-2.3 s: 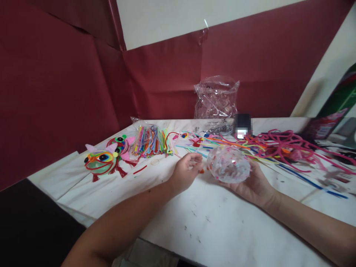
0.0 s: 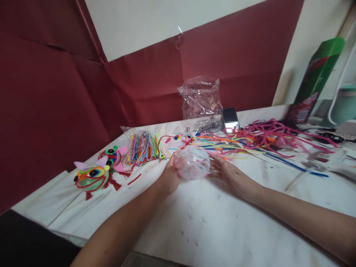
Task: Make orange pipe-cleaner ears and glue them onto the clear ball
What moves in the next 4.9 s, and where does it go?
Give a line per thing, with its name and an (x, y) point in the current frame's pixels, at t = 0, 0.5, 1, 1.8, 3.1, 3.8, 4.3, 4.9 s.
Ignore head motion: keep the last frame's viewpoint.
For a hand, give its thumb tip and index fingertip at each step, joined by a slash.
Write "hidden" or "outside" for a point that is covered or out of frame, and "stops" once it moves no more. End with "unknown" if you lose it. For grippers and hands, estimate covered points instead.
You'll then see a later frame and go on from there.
clear plastic ball with colored specks: (192, 163) (183, 157) (202, 171) (203, 172) (202, 172) (199, 168) (195, 164) (204, 173)
left hand: (187, 161)/(189, 150) (168, 148)/(185, 148) (210, 190)/(194, 155) (194, 168)/(194, 153) (208, 185)/(193, 154) (205, 182)/(190, 154) (202, 181)/(187, 150) (210, 188)/(196, 155)
right hand: (221, 162)/(207, 154) (211, 168)/(203, 168) (210, 183)/(207, 154) (210, 177)/(203, 160) (211, 173)/(202, 162) (215, 163)/(207, 156) (214, 163)/(210, 168) (216, 186)/(208, 158)

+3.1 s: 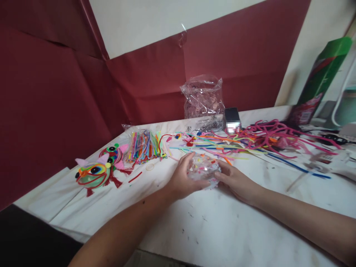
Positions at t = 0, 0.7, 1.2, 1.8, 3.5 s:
clear plastic ball with colored specks: (204, 171) (200, 167) (196, 163) (206, 172) (208, 177)
left hand: (209, 184)/(195, 153) (207, 180)/(192, 153) (204, 179)/(189, 149) (211, 187)/(198, 154) (215, 186)/(199, 159)
right hand: (213, 172)/(204, 161) (217, 162)/(208, 156) (216, 162)/(211, 167) (217, 185)/(209, 157) unknown

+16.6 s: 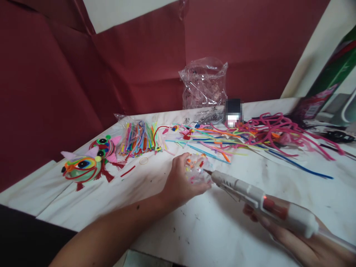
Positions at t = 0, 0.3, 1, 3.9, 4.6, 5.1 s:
clear plastic ball with colored specks: (199, 170) (199, 169) (199, 170) (205, 198) (187, 193) (189, 192)
white hot glue gun: (266, 204) (263, 208) (260, 210) hidden hidden hidden
left hand: (209, 186)/(190, 155) (208, 186)/(189, 155) (207, 186)/(189, 154) (207, 229)/(206, 169) (186, 224)/(184, 168) (187, 223)/(186, 169)
right hand: (258, 221)/(249, 211) (258, 225)/(247, 212) (258, 226)/(247, 207) (292, 156)/(278, 155) (263, 125)/(263, 130) unknown

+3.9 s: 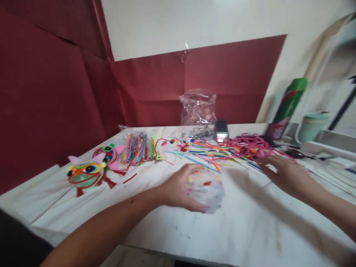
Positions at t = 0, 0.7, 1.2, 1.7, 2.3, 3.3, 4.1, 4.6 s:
clear plastic ball with colored specks: (205, 191) (190, 191) (191, 191) (191, 189) (196, 200) (201, 210) (202, 211) (202, 214)
pink pipe cleaner: hidden hidden hidden (244, 141) (209, 146) (259, 147) stops
left hand: (207, 213)/(205, 170) (190, 217)/(188, 171) (190, 216)/(189, 172) (190, 209)/(188, 170) (191, 220)/(195, 174) (193, 246)/(205, 185) (191, 241)/(204, 184) (187, 243)/(204, 187)
right hand: (263, 163)/(256, 164) (245, 142)/(246, 145) unknown

